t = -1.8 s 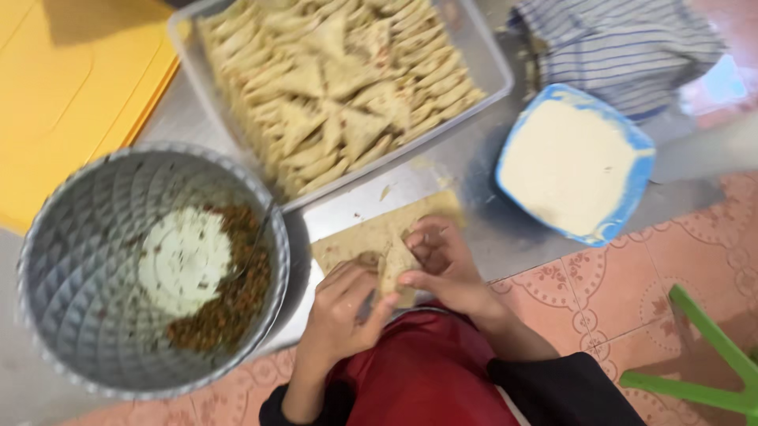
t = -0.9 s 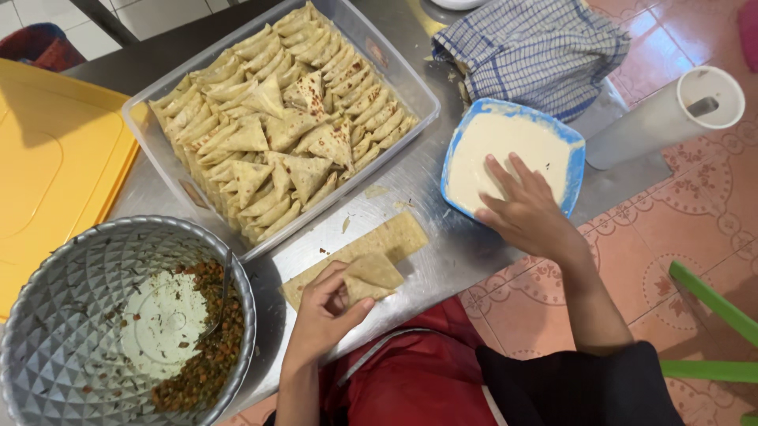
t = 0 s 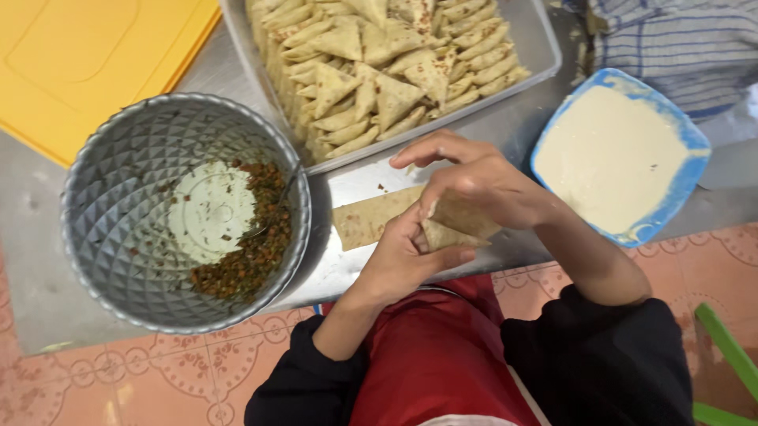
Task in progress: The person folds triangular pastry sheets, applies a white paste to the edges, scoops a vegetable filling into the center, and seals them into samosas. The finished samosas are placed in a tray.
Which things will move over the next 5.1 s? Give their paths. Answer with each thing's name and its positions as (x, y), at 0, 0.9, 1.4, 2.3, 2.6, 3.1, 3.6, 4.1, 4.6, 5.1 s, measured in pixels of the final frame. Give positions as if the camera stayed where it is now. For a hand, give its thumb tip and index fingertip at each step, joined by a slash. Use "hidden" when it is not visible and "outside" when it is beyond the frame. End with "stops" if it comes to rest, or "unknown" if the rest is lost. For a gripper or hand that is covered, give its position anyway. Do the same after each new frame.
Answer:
folded triangular samosa: (452, 227) (419, 205) (415, 228) (394, 221) (383, 210) (350, 51) stops
pastry sheet for a samosa: (391, 214) (391, 214) (391, 214) (391, 214) (391, 214) (391, 214) (405, 203) (403, 208) (398, 237) (383, 251)
left hand: (468, 253)/(465, 202) (421, 217)/(427, 175) (415, 240)/(394, 234) (393, 240)/(411, 234) (403, 214)/(369, 179) (372, 224)/(351, 204) (375, 217)/(371, 205) (442, 234)/(442, 217) (383, 291)/(374, 288) (296, 347)/(280, 348)
right hand: (468, 182)/(431, 211) (442, 220)/(468, 175) (441, 227)/(461, 176) (428, 230)/(427, 190) (421, 219)/(441, 172) (386, 39)/(390, 29) (473, 184)/(481, 161) (459, 212)/(471, 185) (454, 214)/(467, 186) (462, 166)/(467, 147)

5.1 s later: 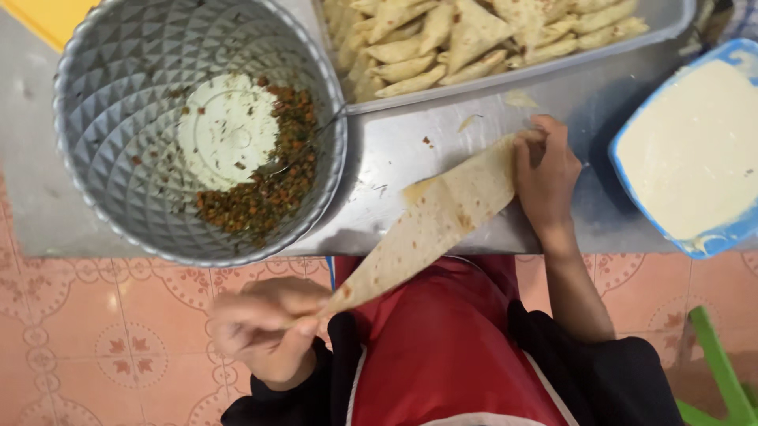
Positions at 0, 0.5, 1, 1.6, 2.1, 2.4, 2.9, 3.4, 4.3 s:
pastry sheet for a samosa: (426, 225) (392, 195) (386, 186) (360, 212) (385, 239) (347, 294) (80, 322) (61, 259) (134, 217)
metal spoon: (313, 135) (313, 135) (313, 135) (313, 135) (313, 135) (313, 135) (286, 131) (259, 152) (256, 140)
left hand: (317, 318)/(298, 314) (412, 202)/(384, 182) (386, 226)/(375, 205) (348, 261)/(343, 208) (408, 276)/(404, 250) (335, 381)/(358, 342) (194, 279)/(157, 266) (172, 216)/(148, 209) (240, 207)/(219, 185)
right hand: (520, 138)/(535, 117) (438, 166)/(459, 135) (443, 183)/(463, 143) (410, 209)/(418, 183) (401, 196)/(402, 177) (405, 172)/(418, 127) (291, 116)/(254, 109) (251, 128)/(228, 145) (253, 143)/(253, 149)

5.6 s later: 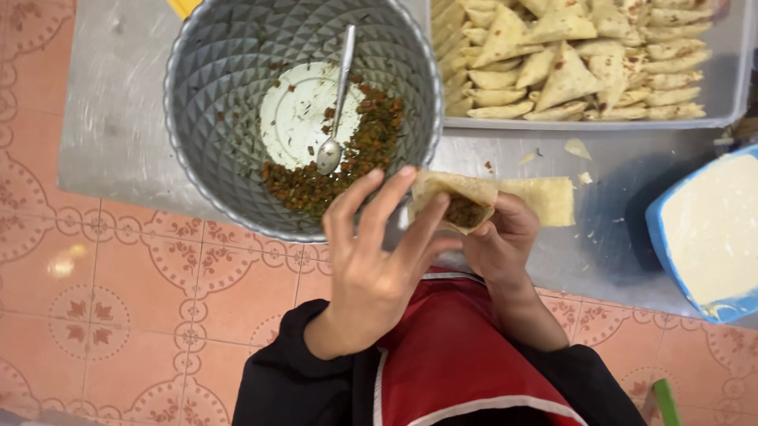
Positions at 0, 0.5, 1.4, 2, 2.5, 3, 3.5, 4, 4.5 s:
pastry sheet for a samosa: (456, 201) (521, 203) (526, 208) (509, 255) (525, 225) (522, 229) (529, 209) (571, 243) (548, 223)
left hand: (453, 240)/(440, 196) (517, 223)/(489, 205) (513, 222)/(500, 207) (518, 268)/(512, 245) (508, 240)/(504, 234) (511, 257)/(520, 227) (529, 242)/(533, 204) (560, 265)/(571, 214) (554, 248)/(565, 196)
right hand: (486, 232)/(481, 194) (549, 219)/(560, 194) (535, 242)/(602, 192) (522, 265)/(540, 206) (529, 246)/(573, 221) (685, 241)/(721, 222) (718, 275)/(732, 260) (687, 233)/(583, 236) (625, 259)/(563, 245)

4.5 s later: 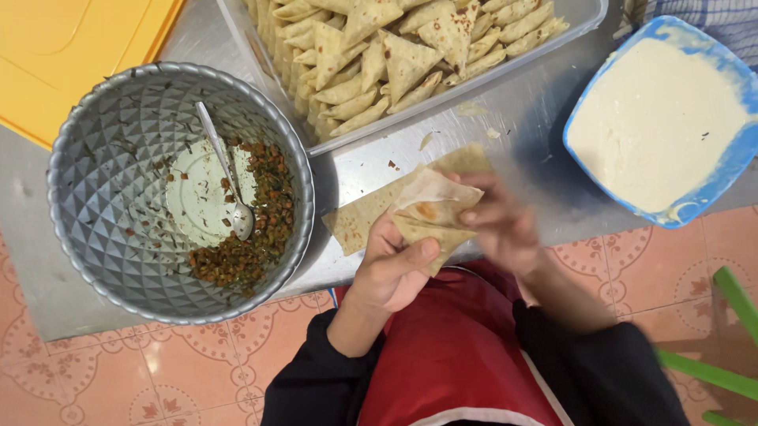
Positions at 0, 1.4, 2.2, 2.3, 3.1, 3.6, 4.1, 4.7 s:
pastry sheet for a samosa: (432, 215) (428, 218) (456, 218) (460, 217) (431, 223) (431, 238) (422, 214) hidden
pastry sheet for a samosa: (385, 207) (385, 207) (385, 207) (385, 207) (385, 207) (385, 207) (385, 207) (409, 199)
left hand: (432, 247)/(441, 180) (437, 249)/(420, 167) (443, 238)/(446, 195) (448, 258)/(442, 201) (433, 240)/(447, 237) (444, 266)/(454, 260) (449, 226)/(416, 187) (349, 220)/(346, 212)
right hand: (522, 218)/(464, 225) (526, 247)/(475, 203) (464, 209)/(495, 163) (468, 200)/(494, 154) (482, 223)/(471, 173) (469, 241)/(435, 187) (459, 244)/(478, 205) (500, 74)/(516, 51)

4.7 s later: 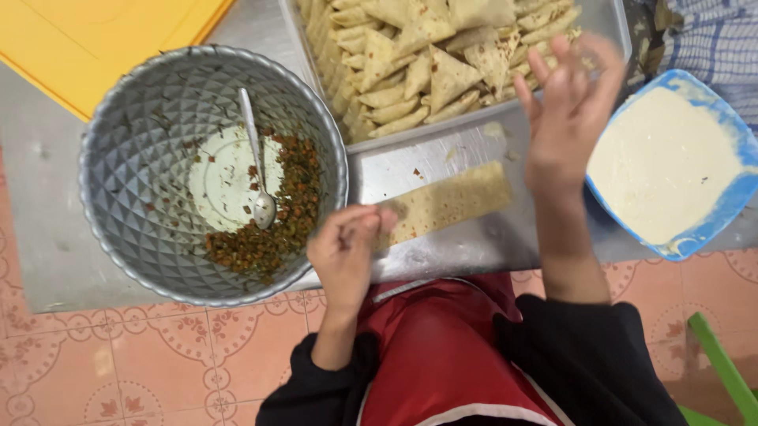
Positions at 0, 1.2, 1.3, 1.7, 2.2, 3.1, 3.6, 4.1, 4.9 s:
pastry sheet for a samosa: (441, 201) (435, 210) (418, 218) (385, 218) (358, 180) (389, 233) (357, 293) (216, 301) (92, 294)
metal spoon: (256, 156) (256, 156) (256, 156) (256, 156) (256, 156) (256, 156) (256, 156) (241, 164) (275, 205)
left hand: (376, 216)/(375, 208) (385, 230)/(370, 211) (377, 235)/(372, 217) (384, 223)/(344, 200) (349, 215)/(346, 189) (368, 254)/(360, 219) (359, 312)/(360, 292) (284, 302)/(255, 273) (183, 254)/(161, 246)
right hand: (541, 98)/(559, 79) (503, 181)/(507, 162) (473, 187)/(474, 166) (409, 216)/(419, 174) (389, 170)/(396, 109) (426, 230)/(425, 190) (415, 249)/(390, 239) (236, 147)/(214, 159) (300, 187)/(277, 192)

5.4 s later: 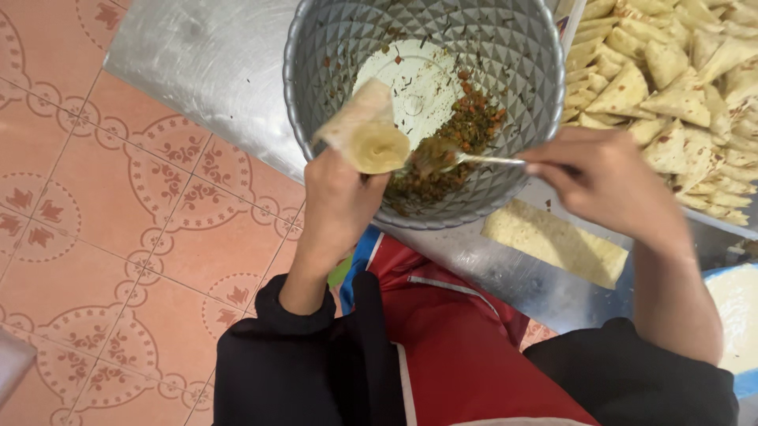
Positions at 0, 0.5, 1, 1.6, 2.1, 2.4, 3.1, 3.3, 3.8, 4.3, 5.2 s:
pastry sheet for a samosa: (367, 133) (450, 141) (462, 173) (518, 211) (531, 192) (529, 182) (497, 188) (522, 206) (547, 231) (578, 295) (600, 316)
metal spoon: (474, 159) (522, 145) (512, 146) (502, 147) stops
left hand: (393, 158)/(386, 131) (469, 193)/(440, 138) (473, 221)/(464, 171) (495, 202)/(505, 179) (514, 247)/(534, 196) (509, 223)/(489, 187) (517, 244)/(517, 214) (534, 257)/(528, 224) (539, 249)/(548, 240) (566, 304)/(580, 295) (586, 313)/(591, 285)
right hand: (536, 162)/(518, 157) (611, 199)/(606, 183) (520, 200)/(535, 164) (535, 234)/(515, 197) (540, 223)/(531, 186) (540, 201)/(537, 174) (566, 239)/(579, 156) (548, 257)/(608, 182) (566, 260)/(629, 233) (593, 288)/(624, 243) (586, 323)/(630, 316)

